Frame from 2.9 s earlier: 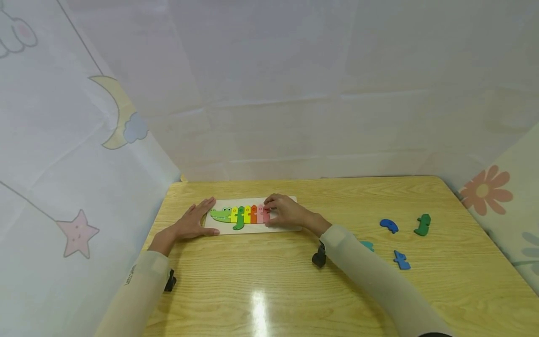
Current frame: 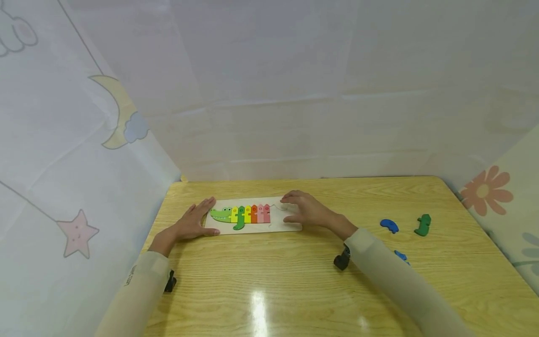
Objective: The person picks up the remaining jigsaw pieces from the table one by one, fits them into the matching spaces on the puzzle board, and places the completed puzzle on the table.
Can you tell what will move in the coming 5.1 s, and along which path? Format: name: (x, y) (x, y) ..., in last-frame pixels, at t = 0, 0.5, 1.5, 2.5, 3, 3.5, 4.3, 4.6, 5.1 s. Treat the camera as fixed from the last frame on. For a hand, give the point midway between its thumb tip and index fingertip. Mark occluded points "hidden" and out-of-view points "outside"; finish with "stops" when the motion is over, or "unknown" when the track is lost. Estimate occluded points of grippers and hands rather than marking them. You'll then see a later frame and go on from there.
right hand: (288, 212) (295, 214) (311, 214) (326, 214) (336, 213) (348, 212) (365, 211) (373, 210) (386, 210)

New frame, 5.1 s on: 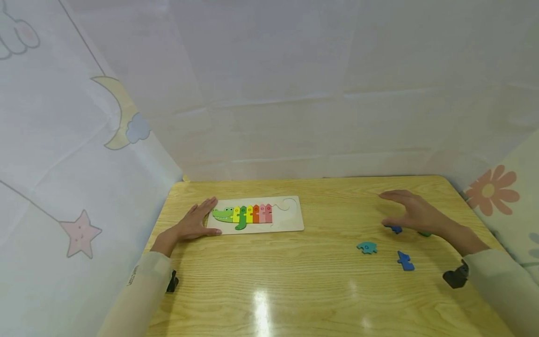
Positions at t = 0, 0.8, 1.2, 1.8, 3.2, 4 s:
right hand: (389, 210) (408, 213) (415, 216) (424, 222) (430, 227) (429, 227)

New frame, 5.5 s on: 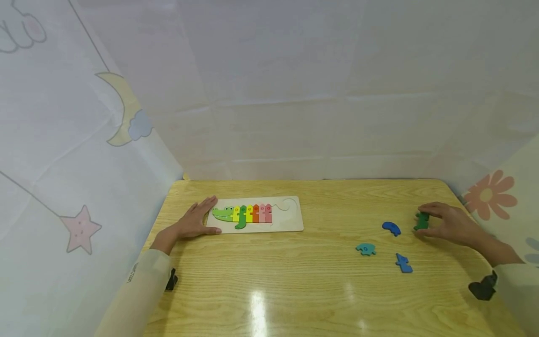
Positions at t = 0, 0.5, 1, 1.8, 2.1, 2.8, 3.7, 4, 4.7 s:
dark green puzzle piece: (423, 221) (419, 218) (415, 217) (408, 215) (404, 215) (396, 213) (387, 210) (384, 208) (378, 207)
right hand: (425, 224) (423, 221) (419, 220) (412, 218) (409, 217) (400, 216) (391, 213) (387, 211) (381, 210)

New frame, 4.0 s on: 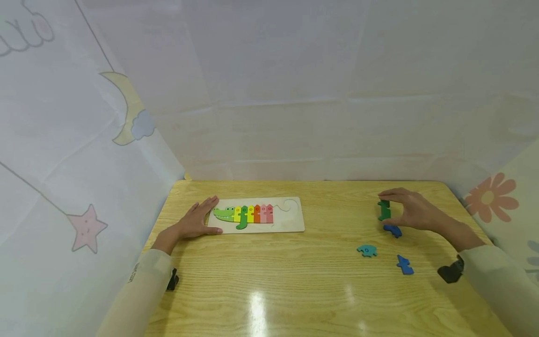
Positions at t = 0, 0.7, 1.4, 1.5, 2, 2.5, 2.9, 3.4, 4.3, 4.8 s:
dark green puzzle piece: (385, 210) (379, 209) (375, 209) (374, 209) (371, 209) (369, 209) (367, 209) (363, 210) (354, 209) (348, 210)
right hand: (388, 213) (382, 211) (379, 211) (378, 211) (375, 212) (372, 211) (370, 211) (367, 212) (359, 211) (353, 211)

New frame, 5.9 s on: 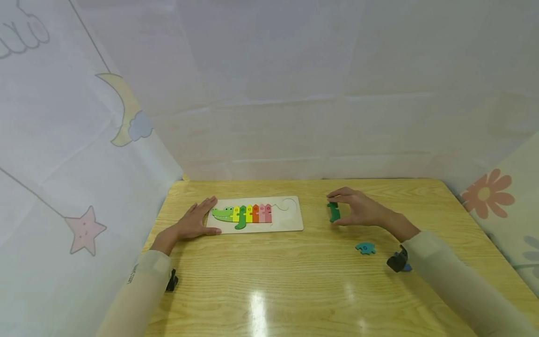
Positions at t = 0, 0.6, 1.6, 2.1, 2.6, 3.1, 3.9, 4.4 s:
dark green puzzle piece: (334, 213) (327, 212) (313, 213) (307, 215) (300, 216) (292, 216) (283, 216) (279, 216)
right hand: (337, 213) (330, 213) (316, 214) (309, 216) (302, 218) (294, 218) (285, 218) (281, 218)

